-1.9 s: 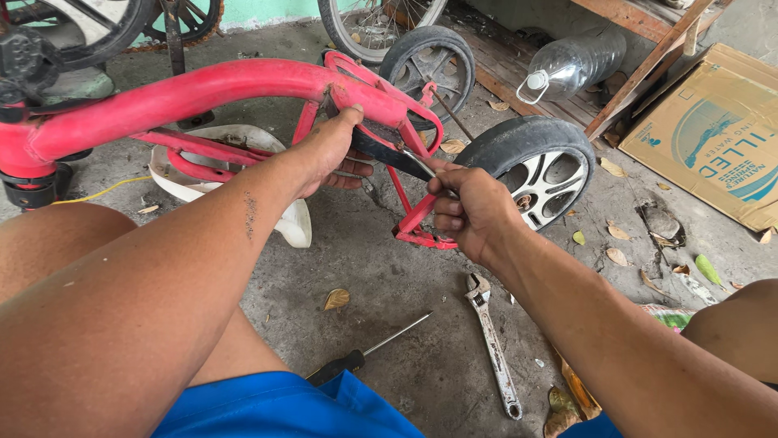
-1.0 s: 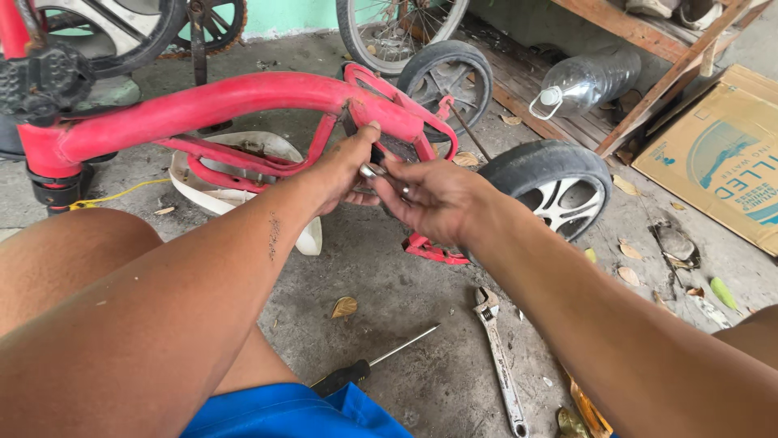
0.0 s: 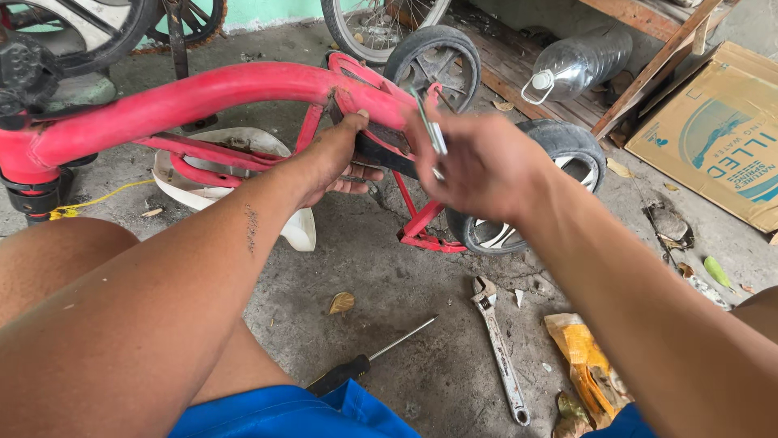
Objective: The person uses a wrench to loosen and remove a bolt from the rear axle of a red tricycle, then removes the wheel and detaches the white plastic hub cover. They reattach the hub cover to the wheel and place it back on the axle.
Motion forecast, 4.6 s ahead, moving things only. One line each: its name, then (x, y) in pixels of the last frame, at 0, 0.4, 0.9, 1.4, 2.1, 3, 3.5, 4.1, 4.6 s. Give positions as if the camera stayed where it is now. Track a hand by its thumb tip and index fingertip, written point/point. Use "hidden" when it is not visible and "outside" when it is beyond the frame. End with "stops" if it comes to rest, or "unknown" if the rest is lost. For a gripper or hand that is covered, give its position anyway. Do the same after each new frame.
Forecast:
small silver combination wrench: (430, 128) (440, 177) (416, 192) (391, 86) (483, 56) (419, 149) (419, 139) (433, 80) (425, 106)
left hand: (365, 115)/(383, 145) (362, 111)/(381, 139) (365, 113)/(387, 144) (367, 108)/(395, 147) (365, 116)/(394, 153) (368, 110)/(398, 149) (368, 108)/(399, 149) (367, 111)/(396, 149) (369, 111)/(395, 144)
right hand: (431, 114)/(406, 117) (444, 173)/(431, 190) (415, 167)/(405, 180) (393, 82)/(374, 50) (486, 96)/(478, 110) (432, 167)/(444, 175) (441, 157)/(450, 164) (441, 112)/(455, 115) (428, 128)/(430, 127)

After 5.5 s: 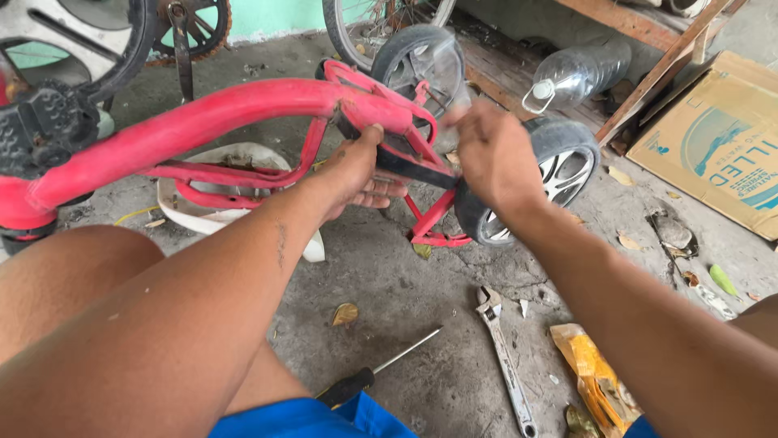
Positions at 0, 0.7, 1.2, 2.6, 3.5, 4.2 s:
small silver combination wrench: (455, 109) (458, 129) (456, 181) (433, 184) (464, 221) (632, 159)
right hand: (462, 122)/(450, 131) (472, 146)/(452, 151) (472, 176)/(464, 202) (442, 181)/(434, 194) (465, 226)/(448, 231) (582, 168)/(607, 172)

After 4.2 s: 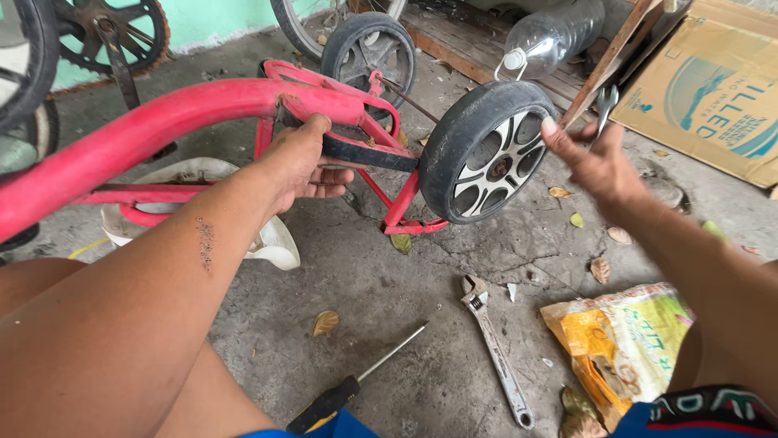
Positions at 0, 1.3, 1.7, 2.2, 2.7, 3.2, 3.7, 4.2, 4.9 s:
red tricycle: (280, 101) (315, 92) (320, 90) (335, 106) (286, 119) (305, 106) (293, 112) (219, 129) (288, 122)
small silver combination wrench: (603, 116) hidden hidden hidden (701, 38) (613, 15) (581, 16) outside outside
white plastic hub cover: (501, 167) (501, 167) (501, 167) (501, 167) (501, 167) (501, 167) (503, 72) (483, 84) (488, 90)
left hand: (324, 122)/(351, 149) (264, 37)/(270, 69) (292, 48)/(299, 77) (289, 73)/(295, 92) (424, 40)/(404, 9) (456, 70)/(446, 23) (430, 25)/(419, 11) (471, 7)/outside (493, 52)/outside
right hand: (551, 133)/(581, 133) (623, 51)/(539, 74) (617, 78)/(535, 111) (617, 34)/(567, 115) (701, 23)/(649, 55) (619, 24)/(599, 43) (588, 22)/(589, 36) (503, 4)/outside outside/(504, 47)

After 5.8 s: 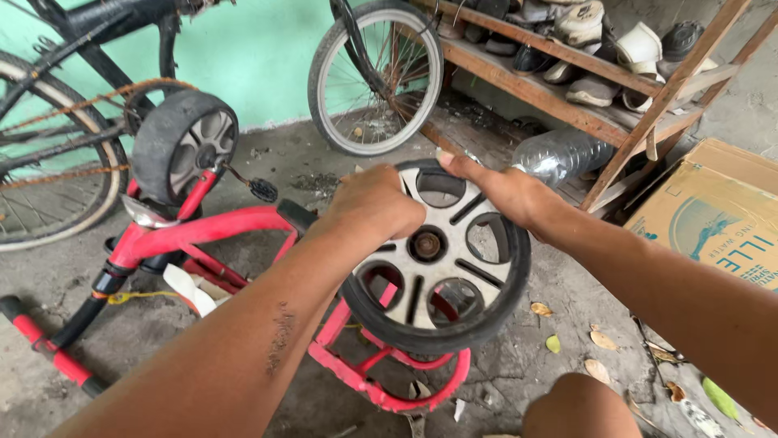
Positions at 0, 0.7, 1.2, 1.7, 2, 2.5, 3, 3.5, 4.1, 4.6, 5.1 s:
red tricycle: (286, 221) (288, 214) (289, 217) (292, 218) (285, 219) (281, 213) (308, 239) (303, 236) (314, 238) (270, 209) (298, 220)
white plastic hub cover: (427, 245) (433, 239) (434, 241) (431, 250) (428, 246) (433, 239) (435, 241) (428, 248) (436, 242) (452, 231) (433, 227)
left hand: (402, 217)/(392, 200) (427, 237)/(399, 226) (428, 214)/(401, 219) (434, 224)/(402, 238) (429, 217)/(403, 232) (429, 209)/(402, 223) (421, 258)/(398, 235) (428, 246)/(409, 255) (445, 216)/(435, 240) (440, 216)/(458, 217) (356, 190)/(411, 214)
right hand: (451, 161)/(467, 207) (462, 157)/(457, 201) (459, 155)/(465, 201) (468, 163)/(464, 208) (472, 166)/(473, 215) (475, 163)/(475, 211) (479, 162)/(476, 208) (476, 171)/(492, 220) (472, 159)/(460, 202) (484, 167)/(466, 204) (483, 152)/(462, 194)

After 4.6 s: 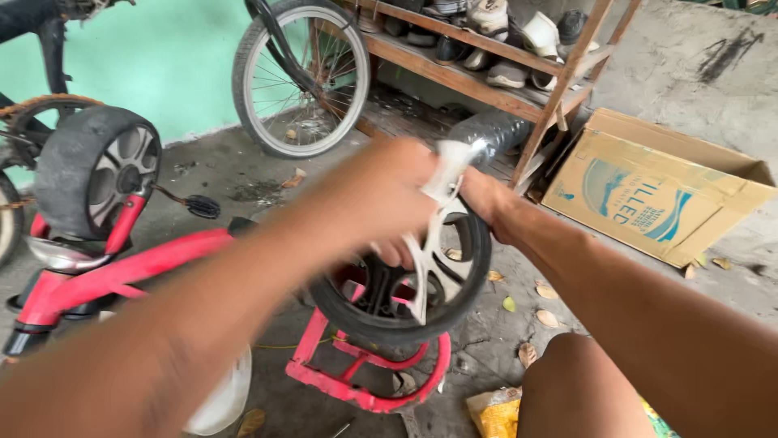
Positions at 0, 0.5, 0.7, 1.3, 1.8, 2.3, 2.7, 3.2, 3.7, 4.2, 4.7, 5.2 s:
red tricycle: (231, 237) (265, 244) (256, 239) (245, 238) (254, 241) (252, 246) (266, 254) (222, 260) stops
small silver combination wrench: hidden hidden hidden hidden hidden hidden hidden (451, 167) (351, 178) (260, 259) (245, 312) (249, 381)
white plastic hub cover: (434, 231) (417, 231) (411, 225) (409, 224) (424, 227) (450, 230) (357, 181) (342, 195) (254, 206) (167, 284) (166, 345) (156, 423)
left hand: (420, 219)/(436, 217) (335, 207)/(389, 221) (421, 242)/(416, 236) (448, 256)/(424, 255) (445, 250)/(435, 262) (462, 252)/(464, 238) (373, 180)/(383, 186) (358, 166)/(364, 194) (224, 220)/(261, 223) (136, 299)/(172, 294) (144, 363)/(161, 360) outside
right hand: (445, 164)/(431, 202) (444, 151)/(427, 193) (448, 154)/(430, 193) (447, 152)/(434, 189) (443, 163)/(445, 205) (451, 163)/(445, 200) (452, 161)/(457, 194) (401, 183)/(413, 205) (301, 202)/(310, 212) (217, 280)/(234, 290) (210, 329)/(223, 336) (231, 390)/(240, 384)

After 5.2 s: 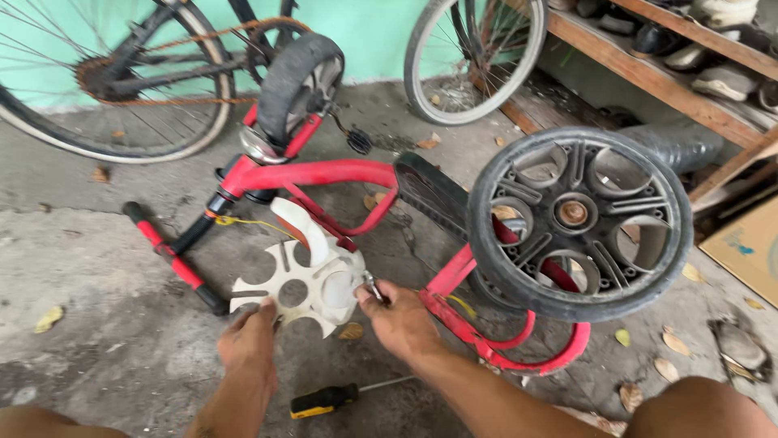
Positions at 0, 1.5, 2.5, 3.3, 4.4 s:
small silver combination wrench: (374, 290) (435, 380) (423, 394) (423, 394) hidden
white plastic hub cover: (293, 292) (383, 345) (384, 347) (384, 347) hidden
left hand: (270, 304)/(268, 308) (360, 343)/(358, 353) (370, 268)/(374, 277) (445, 174)/(442, 181) (406, 195)/(414, 206)
right hand: (358, 290)/(360, 290) (433, 371)/(433, 364) (506, 352)/(499, 353) (543, 277)/(509, 270) (567, 256)/(548, 231)

